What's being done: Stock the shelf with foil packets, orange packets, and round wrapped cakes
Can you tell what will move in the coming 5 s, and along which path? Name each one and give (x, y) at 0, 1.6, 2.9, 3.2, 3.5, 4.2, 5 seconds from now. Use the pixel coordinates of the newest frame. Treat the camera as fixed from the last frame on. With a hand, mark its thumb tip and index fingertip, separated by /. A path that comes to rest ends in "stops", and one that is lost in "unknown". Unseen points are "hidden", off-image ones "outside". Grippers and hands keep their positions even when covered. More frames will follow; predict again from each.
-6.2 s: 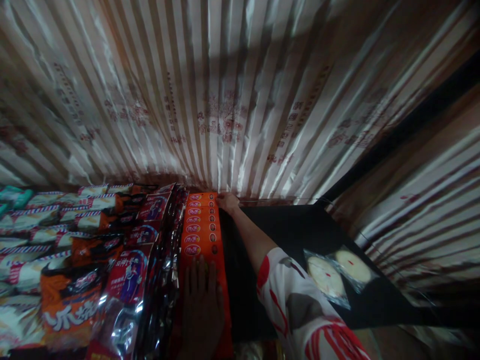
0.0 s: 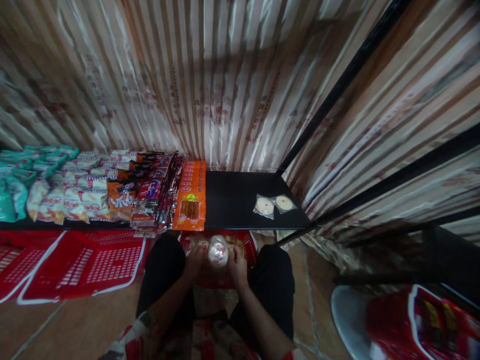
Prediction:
round wrapped cake with red label: (217, 252) (223, 248) (227, 219) (227, 208) (226, 196) (221, 179) (216, 167)
left hand: (205, 249)/(208, 252) (223, 251)/(220, 249) (226, 219)/(224, 215) (223, 206)/(222, 202) (219, 195)/(219, 191) unknown

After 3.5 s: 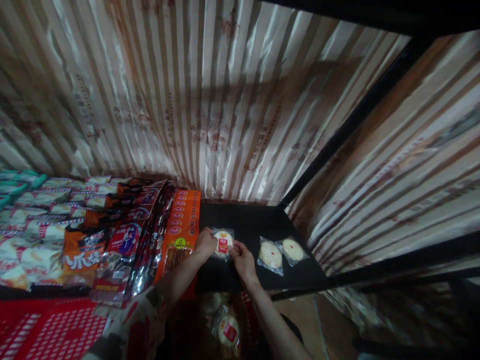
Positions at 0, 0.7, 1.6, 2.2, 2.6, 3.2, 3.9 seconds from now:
round wrapped cake with red label: (222, 243) (216, 215) (210, 200) (209, 199) (210, 201) stops
right hand: (229, 246)/(230, 243) (223, 219)/(222, 217) (217, 203)/(218, 203) (217, 204)/(217, 203) (218, 209)/(218, 206) (224, 233)/(220, 229) (229, 288)/(218, 280)

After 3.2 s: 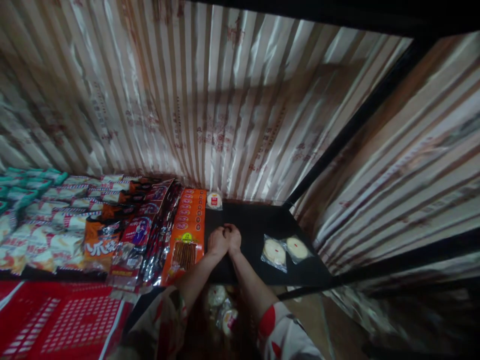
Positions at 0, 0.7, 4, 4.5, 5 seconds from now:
left hand: (226, 232)/(227, 232) (225, 291)/(230, 283) unknown
right hand: (229, 230)/(224, 226) (233, 281)/(223, 274) (216, 318)/(217, 306) (220, 317)/(223, 305) unknown

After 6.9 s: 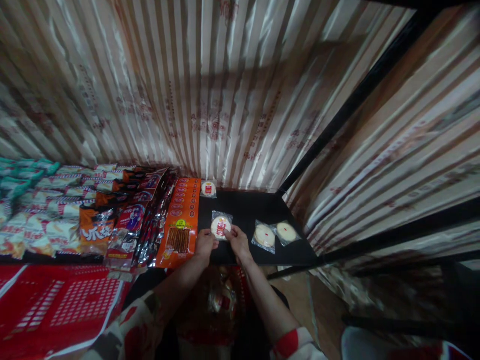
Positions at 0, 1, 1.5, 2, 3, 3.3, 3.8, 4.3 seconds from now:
round wrapped cake with red label: (221, 227) (213, 200) (211, 190) (209, 190) (209, 189) (209, 189) stops
left hand: (215, 235)/(214, 232) (216, 210)/(214, 208) (214, 206)/(213, 198) (211, 203)/(211, 197) (211, 199)/(209, 195) (213, 201)/(213, 200) (216, 216)/(215, 218) (216, 239)/(216, 241)
right hand: (223, 229)/(226, 227) (217, 204)/(217, 202) (215, 197)/(214, 194) (214, 195)/(214, 192) (213, 195)/(217, 193) (216, 198)/(219, 195) (219, 216)/(217, 213) (220, 239)/(215, 233)

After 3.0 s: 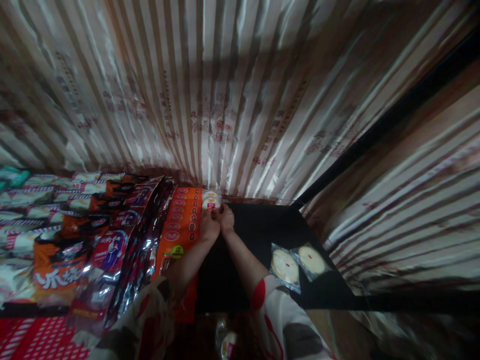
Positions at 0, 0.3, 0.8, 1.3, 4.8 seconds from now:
left hand: (214, 217)/(212, 210) (217, 220)/(217, 217) (221, 242)/(219, 242) (222, 277)/(221, 277) unknown
right hand: (216, 210)/(220, 206) (219, 214)/(224, 209) (224, 239)/(222, 234) (227, 273)/(220, 264) unknown

